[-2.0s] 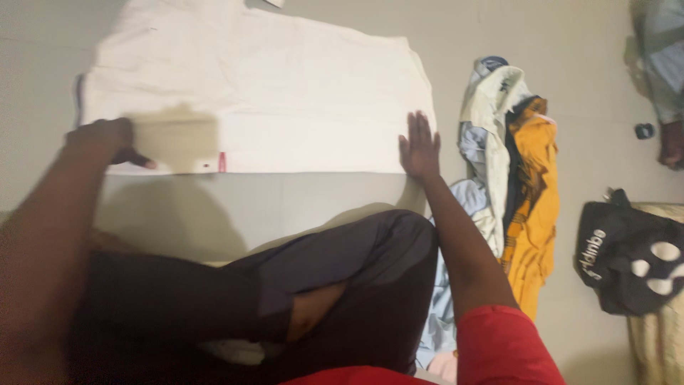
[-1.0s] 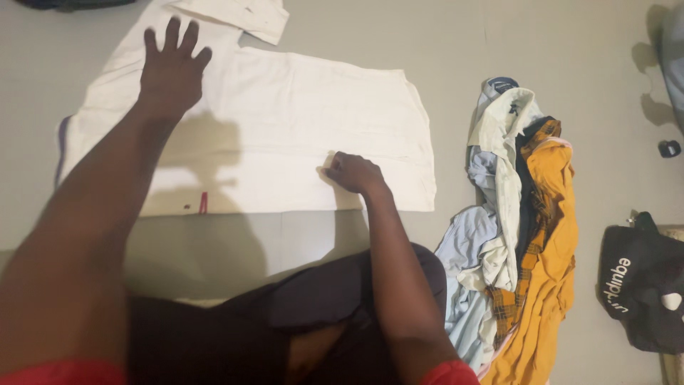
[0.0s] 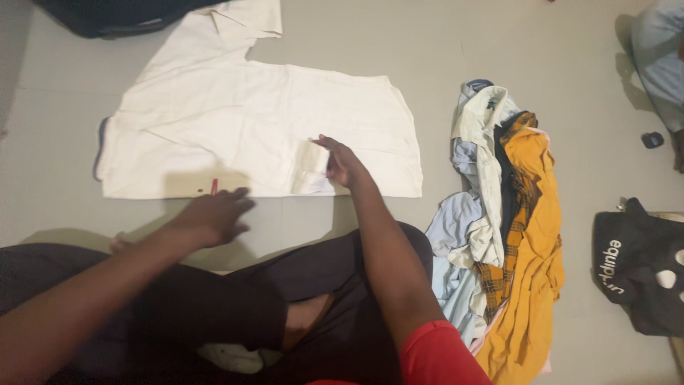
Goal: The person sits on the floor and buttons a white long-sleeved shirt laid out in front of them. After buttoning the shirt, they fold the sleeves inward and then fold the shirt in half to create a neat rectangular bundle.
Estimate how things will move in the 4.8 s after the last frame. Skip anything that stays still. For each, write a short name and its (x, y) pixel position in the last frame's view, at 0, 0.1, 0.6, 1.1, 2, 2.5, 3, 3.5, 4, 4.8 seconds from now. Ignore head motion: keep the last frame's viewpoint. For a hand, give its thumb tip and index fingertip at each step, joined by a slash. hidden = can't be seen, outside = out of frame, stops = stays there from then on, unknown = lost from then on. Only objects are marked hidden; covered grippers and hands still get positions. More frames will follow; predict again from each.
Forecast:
white long-sleeved shirt: (256, 128) (258, 129) (241, 127) (253, 129) (245, 128) (239, 131) (238, 131) (239, 124) (243, 129) (246, 126)
left hand: (244, 226)/(251, 199) (215, 222)/(215, 198) (198, 190)/(182, 171) (195, 197)/(179, 170) (225, 131)/(224, 129) (225, 132)/(224, 132) (188, 129)/(183, 126) (273, 155)/(257, 128) (167, 142)/(129, 123) (189, 147)/(153, 126)
right hand: (320, 136)/(309, 145) (320, 139)/(314, 145) (326, 154)/(327, 136) (380, 170)/(385, 159) (389, 162)/(390, 154) (384, 160)/(391, 147) (397, 164)/(401, 151) (354, 168)/(371, 154) (357, 170)/(374, 157) (340, 173)/(356, 160)

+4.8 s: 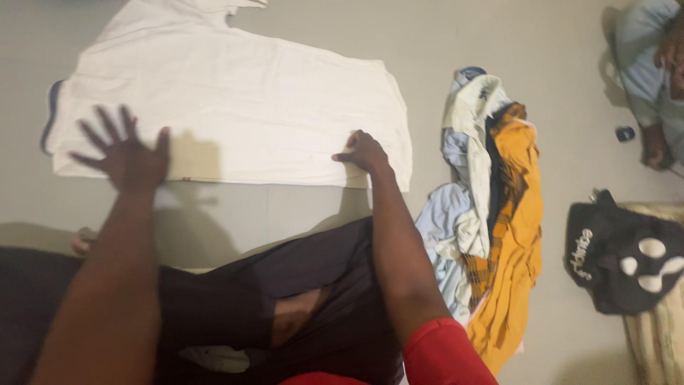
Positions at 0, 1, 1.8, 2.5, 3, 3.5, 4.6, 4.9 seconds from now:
white long-sleeved shirt: (233, 109) (237, 115) (230, 119) (223, 135) (233, 135) (222, 146) (231, 165) (232, 166)
left hand: (170, 132)/(127, 107) (244, 137)/(219, 110) (244, 143)/(216, 114) (145, 83)/(106, 74) (113, 73)/(87, 68) (72, 100)/(54, 89) (91, 129)/(81, 122) (96, 129)/(80, 110)
right hand: (335, 160)/(352, 146) (389, 147)/(394, 148) (391, 138)/(393, 139) (362, 88)/(364, 83) (352, 84)/(347, 76) (379, 126)/(382, 118) (404, 164)/(394, 160) (401, 137)/(403, 142)

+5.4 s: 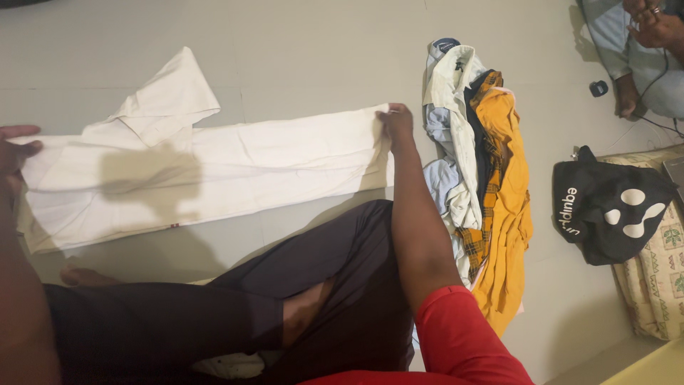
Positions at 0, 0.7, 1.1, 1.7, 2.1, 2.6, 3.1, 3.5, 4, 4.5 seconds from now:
white long-sleeved shirt: (205, 169) (204, 156) (204, 156) (204, 156) (204, 156) (208, 151) (206, 151) (199, 157) (210, 152) (215, 143)
left hand: (43, 140)/(40, 123) (108, 158)/(72, 122) (113, 157)/(66, 117) (108, 151)/(65, 114) (108, 150)/(63, 111) (98, 149)/(91, 137) (89, 159)/(93, 156) (110, 127)/(76, 124) (116, 109)/(104, 103) (165, 238)/(165, 207)
right hand: (375, 111)/(386, 106) (263, 143)/(261, 115) (346, 108)/(357, 84) (303, 120)/(305, 91) (357, 95)/(367, 85) (352, 131)/(351, 131) (371, 140)/(370, 142) (374, 149)/(380, 151) (353, 125)/(361, 119) (232, 189)/(241, 152)

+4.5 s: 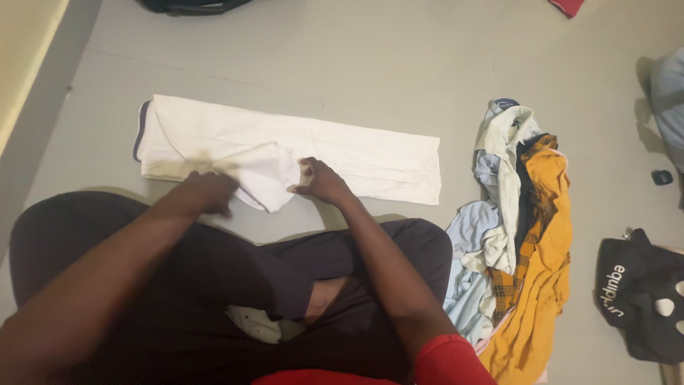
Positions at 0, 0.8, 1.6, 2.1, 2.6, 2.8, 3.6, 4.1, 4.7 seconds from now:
left hand: (229, 218)/(235, 194) (168, 159)/(169, 153) (227, 162)/(215, 150) (187, 151)/(196, 134) (198, 135)/(183, 129) (194, 136)/(182, 130) (290, 164)/(279, 136) (217, 119)/(188, 99) (227, 119)/(198, 96)
right hand: (290, 191)/(304, 164) (281, 238)/(277, 226) (398, 128)/(404, 124) (420, 169)/(416, 170) (420, 163)/(422, 157) (417, 162)/(419, 157) (390, 170)/(411, 150) (383, 170)/(410, 148) (374, 166)/(400, 143)

